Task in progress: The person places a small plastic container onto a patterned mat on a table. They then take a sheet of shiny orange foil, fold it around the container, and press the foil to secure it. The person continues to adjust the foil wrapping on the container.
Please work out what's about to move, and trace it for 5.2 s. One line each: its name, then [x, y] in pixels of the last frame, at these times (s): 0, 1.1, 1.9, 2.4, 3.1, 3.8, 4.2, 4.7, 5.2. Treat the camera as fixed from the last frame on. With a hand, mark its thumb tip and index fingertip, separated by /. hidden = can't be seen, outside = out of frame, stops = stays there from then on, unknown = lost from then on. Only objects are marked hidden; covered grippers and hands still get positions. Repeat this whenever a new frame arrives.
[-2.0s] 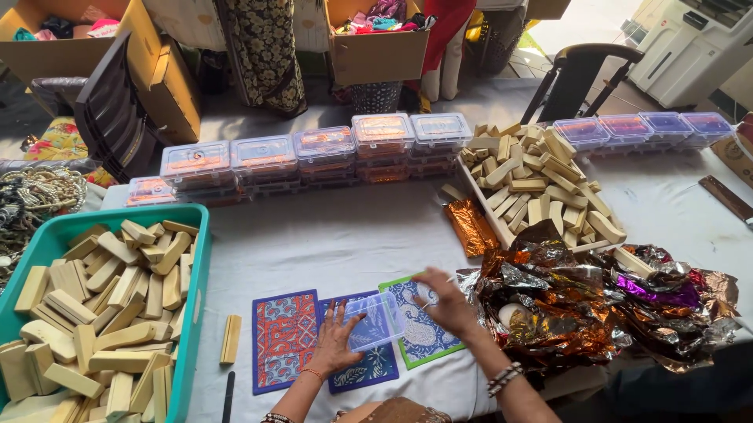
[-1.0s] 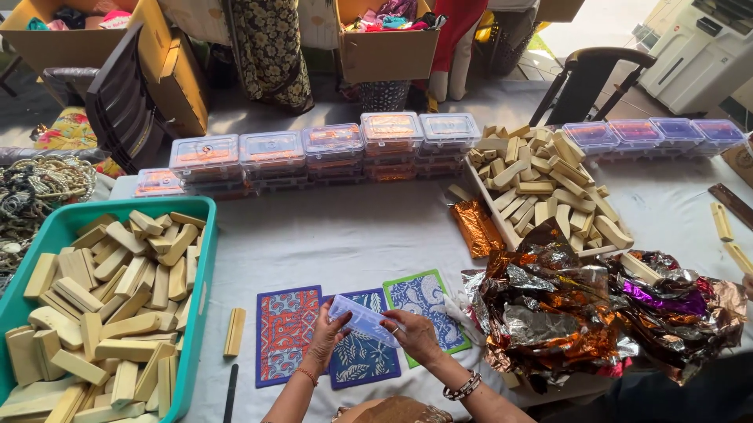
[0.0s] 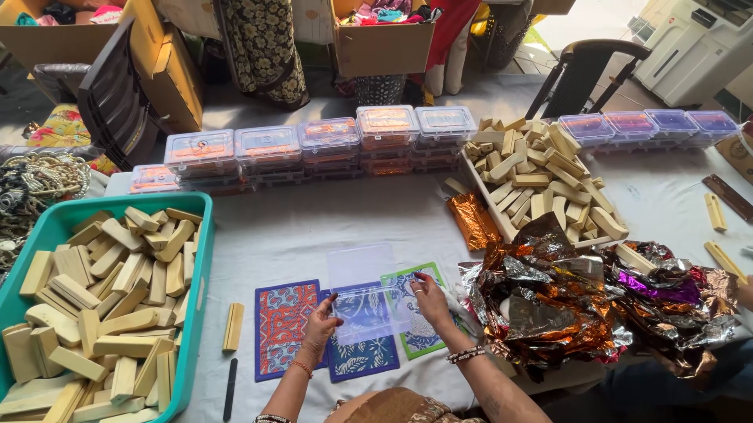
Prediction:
clear plastic hinged box: [372, 311] [363, 320] [364, 330] stops
orange foil packet: [471, 222] [471, 222] [471, 222] [471, 222] [472, 214] [459, 219] [465, 221] [468, 221] [445, 213]
right hand: [413, 284]/[414, 277] [434, 324]/[442, 301] [453, 232]/[457, 228] [474, 228]/[484, 220] [473, 231]/[484, 219] [467, 229]/[476, 219] [478, 226]/[484, 217] [469, 233]/[488, 217] [462, 216]/[458, 214]

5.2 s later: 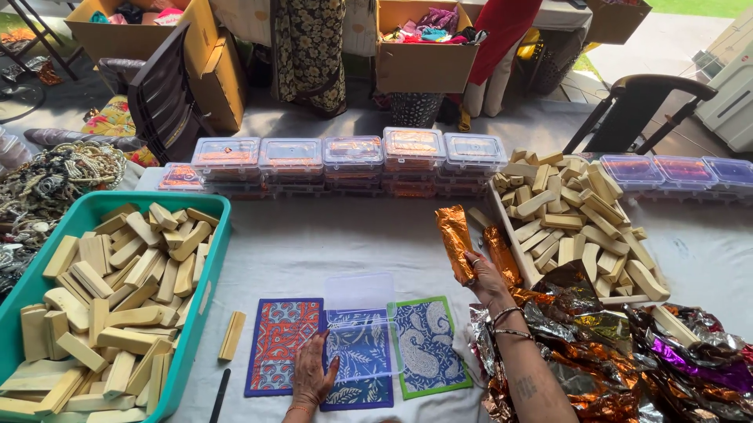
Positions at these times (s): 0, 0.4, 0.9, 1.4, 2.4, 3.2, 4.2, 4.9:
orange foil packet: [456, 244] [396, 302] [362, 335] [364, 341] [363, 332] [361, 338] [362, 344] [363, 359]
left hand: [337, 356]/[325, 330] [337, 363]/[324, 331] [334, 353]/[312, 307] [341, 350]/[347, 326] [338, 333]/[341, 325] [334, 340]/[336, 338] [333, 339]/[336, 337] [338, 363]/[333, 355]
right hand: [469, 253]/[466, 251] [412, 312]/[402, 311] [378, 343]/[368, 339] [384, 343]/[368, 343] [381, 341]/[371, 338] [370, 351]/[371, 338] [365, 359]/[370, 337] [365, 352]/[375, 341]

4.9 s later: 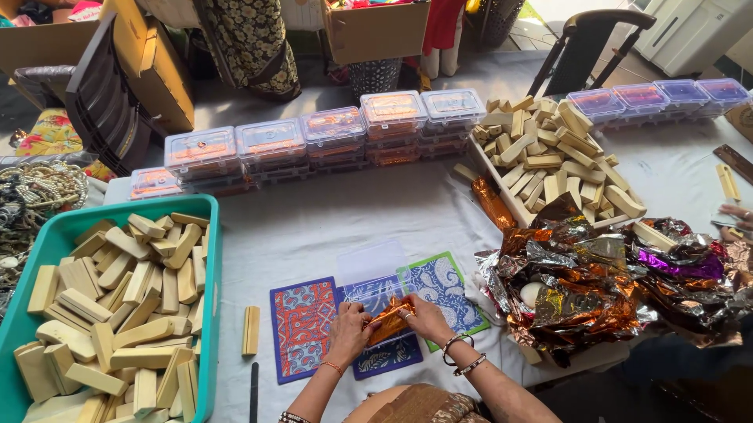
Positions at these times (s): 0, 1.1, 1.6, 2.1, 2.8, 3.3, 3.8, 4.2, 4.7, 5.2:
orange foil packet: [492, 203] [492, 203] [492, 203] [492, 203] [488, 184] [487, 189] [476, 189] [517, 194] [394, 292] [384, 301]
left hand: [377, 325]/[370, 320] [338, 304]/[335, 296] [343, 300]/[338, 293] [347, 300]/[339, 293] [351, 300]/[345, 293] [351, 298]/[345, 292] [351, 297]/[344, 290] [346, 295]/[341, 291] [403, 306]/[403, 277] [395, 309]/[393, 288]
right hand: [399, 310]/[405, 299] [427, 295]/[435, 273] [659, 224]/[722, 233] [514, 194]/[515, 193] [493, 208]/[498, 190] [493, 204]/[499, 192] [486, 194]/[484, 195] [540, 203]/[528, 197] [425, 292]/[408, 284] [409, 300]/[396, 297]

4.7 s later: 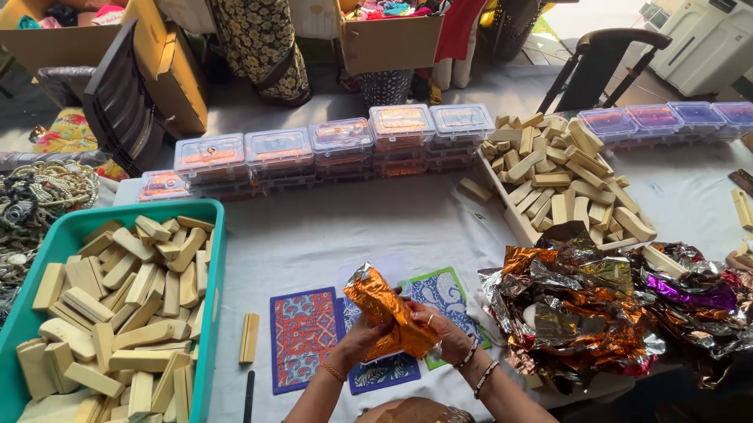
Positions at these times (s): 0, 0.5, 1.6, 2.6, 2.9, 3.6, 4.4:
clear plastic hinged box: [374, 348] [374, 348] [374, 348] [374, 348] [374, 348] [374, 348] [384, 332]
orange foil packet: [389, 310] [379, 319] stops
left hand: [397, 325]/[399, 295] [389, 327]/[389, 305] [361, 319]/[360, 310] [369, 325]/[357, 317] [369, 325]/[353, 314] [370, 333]/[350, 315] [356, 321]/[350, 318]
right hand: [420, 311]/[404, 302] [404, 318]/[391, 314] [407, 319]/[401, 309] [402, 304]/[400, 308] [397, 313]/[403, 301] [398, 318]/[408, 313] [408, 316]/[411, 311]

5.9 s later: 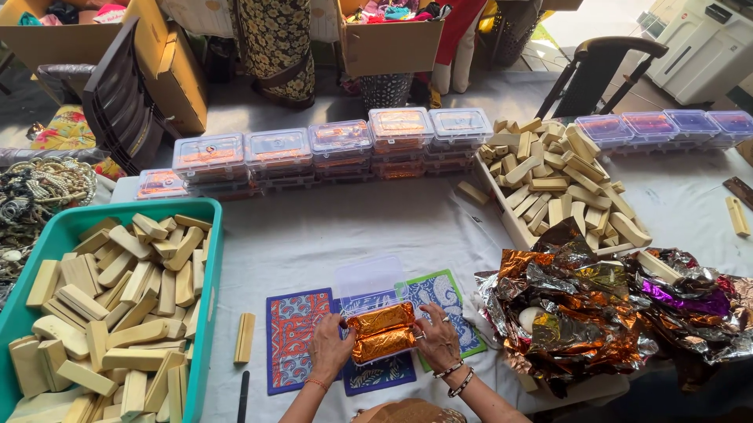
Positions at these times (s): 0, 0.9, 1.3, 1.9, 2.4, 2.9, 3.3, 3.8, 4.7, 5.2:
clear plastic hinged box: [384, 331] [384, 333] [383, 335] [382, 333] [382, 334] [385, 328] [389, 303] [389, 302] [391, 303] [383, 304]
orange foil packet: [385, 343] [385, 344] [384, 345] [386, 343] [384, 344] [386, 337] [391, 311] [391, 310] [394, 312] [381, 314]
orange foil packet: [381, 318] [381, 320] [382, 320] [380, 320] [380, 323] [384, 318] [387, 294] [386, 293] [389, 294] [377, 295]
small white cloth: [475, 316] [475, 316] [475, 316] [475, 316] [475, 316] [475, 316] [475, 316] [475, 316] [477, 318] [389, 294]
left hand: [351, 330]/[342, 328] [356, 351]/[351, 338] [350, 330]/[340, 320] [324, 283]/[347, 291] [359, 354]/[351, 320] [359, 335]/[353, 308] [367, 315]/[367, 293] [378, 325]/[376, 300] [381, 331]/[380, 302] [379, 334]/[363, 295]
right hand: [411, 328]/[416, 323] [414, 328]/[418, 329] [415, 326]/[416, 320] [444, 306]/[435, 304] [412, 335]/[418, 320] [414, 325]/[420, 317] [419, 295]/[423, 288] [405, 329]/[408, 299] [487, 346]/[472, 317] [400, 309]/[397, 294]

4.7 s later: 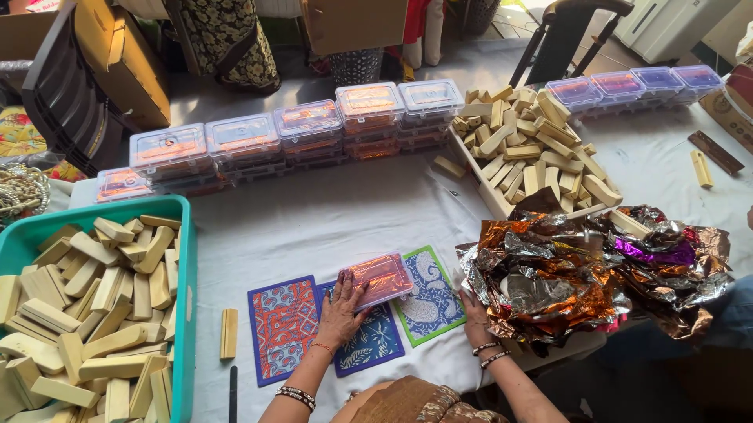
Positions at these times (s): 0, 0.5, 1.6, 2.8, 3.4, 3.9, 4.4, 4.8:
orange foil packet: [381, 289] [369, 292] [387, 285] [374, 289] [374, 287] [388, 278] [378, 285] [393, 275]
small white cloth: [464, 288] [375, 271] [362, 271] [384, 244] [385, 252] [366, 271] [393, 239] [349, 260]
left hand: [370, 309]/[366, 281] [369, 312]/[349, 276] stops
right hand: [475, 314]/[458, 287] [387, 286]/[383, 271] [361, 300]/[354, 275] [378, 265]/[383, 238] [383, 277]/[380, 253] [362, 295]/[357, 270] [391, 235]/[392, 231] [355, 287]/[347, 265]

